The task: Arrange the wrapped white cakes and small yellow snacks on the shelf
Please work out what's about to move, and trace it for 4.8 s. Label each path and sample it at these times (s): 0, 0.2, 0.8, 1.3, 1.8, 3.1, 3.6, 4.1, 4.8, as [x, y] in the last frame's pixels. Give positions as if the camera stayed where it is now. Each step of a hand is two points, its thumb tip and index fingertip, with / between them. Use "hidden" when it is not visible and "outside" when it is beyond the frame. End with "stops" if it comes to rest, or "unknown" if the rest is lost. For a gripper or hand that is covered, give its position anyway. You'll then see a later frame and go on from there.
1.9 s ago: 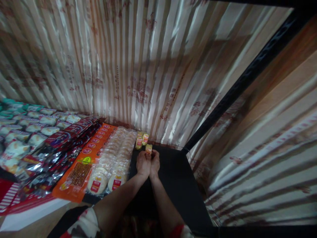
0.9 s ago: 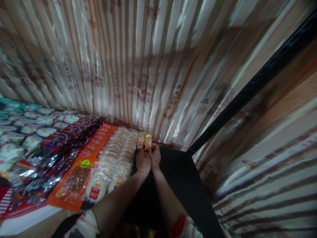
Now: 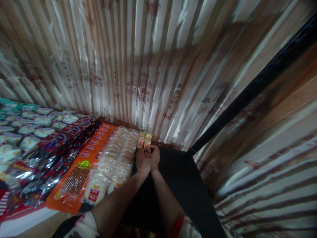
left hand: [144, 153]/[146, 149] [145, 153]/[147, 150] [148, 155]/[148, 154] [147, 168]/[147, 166] [144, 188]/[145, 184] outside unknown
right hand: [149, 148]/[150, 148] [149, 148]/[149, 148] [150, 155]/[151, 151] [150, 170]/[148, 164] [147, 189]/[144, 182] outside unknown

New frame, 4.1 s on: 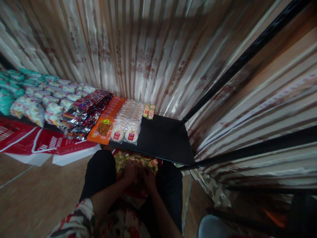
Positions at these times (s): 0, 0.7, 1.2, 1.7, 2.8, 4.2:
small yellow snack packet: hidden [143, 164] [149, 160] [154, 151] [159, 133] [162, 115]
left hand: [135, 166]/[137, 164] [136, 160]/[137, 162] [142, 160]/[145, 163] [146, 153]/[149, 156] [153, 138]/[154, 137] [160, 121]/[161, 120]
right hand: [144, 170]/[142, 169] [151, 160]/[149, 166] unknown

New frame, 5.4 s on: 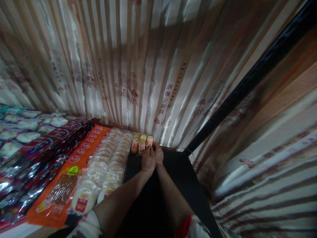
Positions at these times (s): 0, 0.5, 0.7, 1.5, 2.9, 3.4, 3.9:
left hand: [151, 151]/[151, 147] [150, 151]/[151, 146] [150, 150]/[151, 147] [150, 165]/[152, 165] outside outside outside
right hand: [151, 147]/[152, 143] [152, 148]/[152, 144] [151, 149]/[151, 144] [153, 166]/[150, 160] outside/[137, 235] outside unknown

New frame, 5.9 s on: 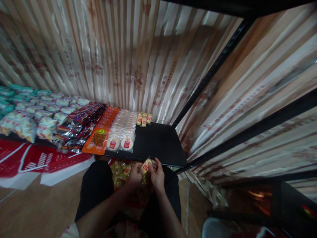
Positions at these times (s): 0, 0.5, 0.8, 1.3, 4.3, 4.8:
small yellow snack packet: [146, 167] [148, 156] [149, 151] [152, 145] hidden [140, 121]
left hand: [144, 170]/[144, 167] [145, 161]/[146, 159] [147, 156]/[147, 154] [149, 149]/[150, 148] unknown
right hand: [151, 163]/[154, 158] [151, 158]/[151, 155] [152, 154]/[152, 150] [154, 150]/[153, 146] unknown

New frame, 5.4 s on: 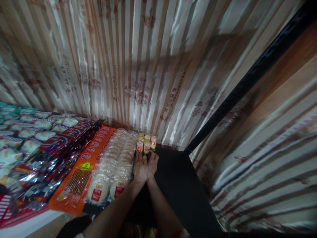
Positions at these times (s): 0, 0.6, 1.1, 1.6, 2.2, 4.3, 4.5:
left hand: [142, 158]/[142, 153] [143, 159]/[142, 152] [144, 159]/[144, 155] [144, 162]/[145, 158] [143, 190]/[145, 183] outside/[133, 229] outside/[132, 227]
right hand: [147, 156]/[149, 151] [145, 156]/[146, 150] [145, 157]/[144, 152] [146, 162]/[145, 156] [144, 188]/[142, 179] outside/[135, 233] outside/[138, 235]

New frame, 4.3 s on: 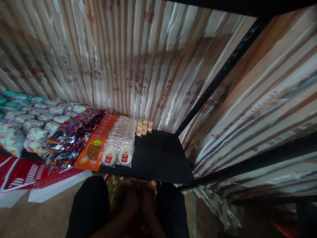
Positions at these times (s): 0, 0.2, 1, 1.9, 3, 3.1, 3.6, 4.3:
small yellow snack packet: hidden hidden [139, 192] [142, 184] [146, 168] [146, 168] [147, 163] [147, 151]
left hand: [136, 193]/[135, 184] [134, 194]/[134, 183] [133, 197]/[134, 181] [141, 190]/[140, 186] [141, 176]/[142, 171] [140, 176]/[142, 169] [142, 173]/[143, 164] [144, 157]/[144, 154]
right hand: [140, 191]/[137, 186] [141, 194]/[139, 186] [145, 192]/[141, 182] [146, 180]/[145, 170] [147, 175]/[147, 168] [147, 174]/[147, 167] [149, 167]/[149, 162] [148, 156]/[148, 151]

